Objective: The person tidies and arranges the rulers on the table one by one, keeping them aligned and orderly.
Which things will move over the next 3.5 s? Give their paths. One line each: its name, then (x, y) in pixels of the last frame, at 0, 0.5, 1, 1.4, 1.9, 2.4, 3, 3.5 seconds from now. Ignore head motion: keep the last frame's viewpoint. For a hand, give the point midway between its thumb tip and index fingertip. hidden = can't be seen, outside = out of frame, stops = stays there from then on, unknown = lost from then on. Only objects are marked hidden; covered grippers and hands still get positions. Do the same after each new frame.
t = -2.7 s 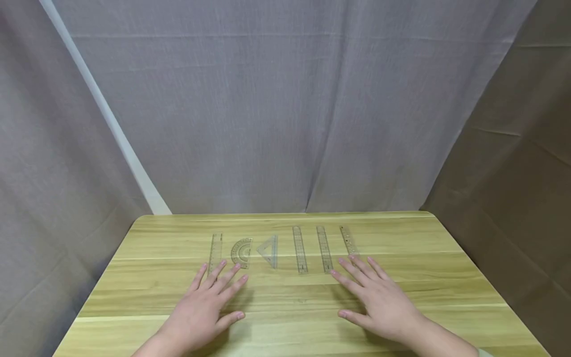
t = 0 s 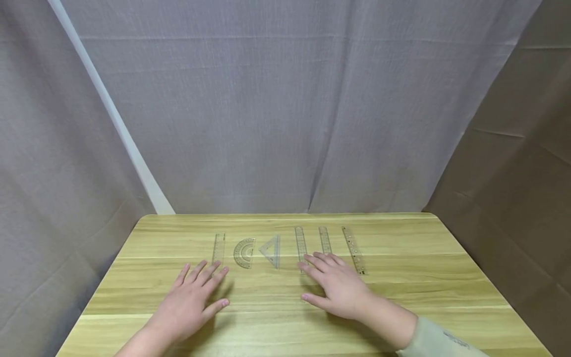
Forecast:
right hand: (309, 277) (301, 275) (294, 271) (289, 266) (278, 258) (266, 251) (255, 243) (248, 238)

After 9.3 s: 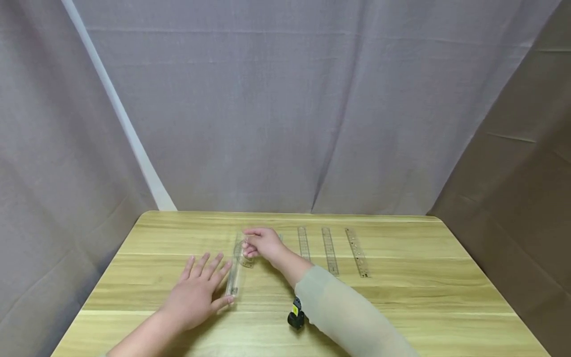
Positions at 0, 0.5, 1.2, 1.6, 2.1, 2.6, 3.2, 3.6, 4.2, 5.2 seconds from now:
clear plastic ruler with black label: (236, 265) (241, 282) (240, 309) (241, 320) (236, 324) (234, 325) (233, 324) (232, 326) (237, 324) (238, 321)
left hand: (242, 278) (247, 288) (249, 308) (250, 315) (248, 321) stops
right hand: (254, 235) (258, 244) (257, 262) (258, 267) (255, 273) (253, 275) (252, 275) (253, 277) (255, 280) (256, 280)

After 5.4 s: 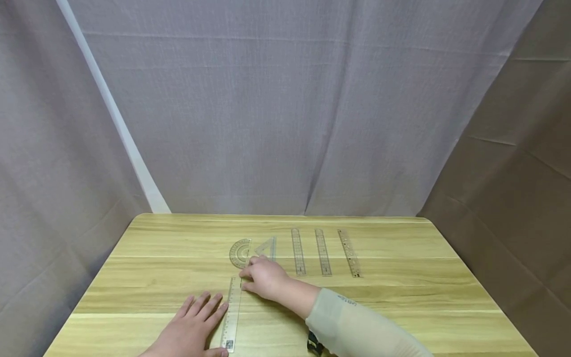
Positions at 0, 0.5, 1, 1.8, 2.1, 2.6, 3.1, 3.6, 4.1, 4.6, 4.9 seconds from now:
clear plastic ruler with black label: (232, 312) (237, 325) stops
left hand: (241, 325) (240, 324) (239, 324) (242, 314) (247, 300) (253, 291) (260, 288) (260, 287) unknown
right hand: (250, 281) (251, 281) (251, 281) (251, 275) (256, 275) (275, 280) (296, 283) (315, 279) (320, 277) (323, 273) (324, 269)

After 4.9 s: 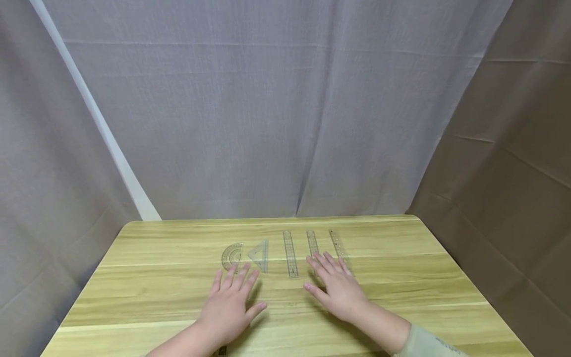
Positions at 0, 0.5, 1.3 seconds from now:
left hand: (272, 285) (280, 278) (291, 265)
right hand: (316, 270) (316, 259) (315, 242)

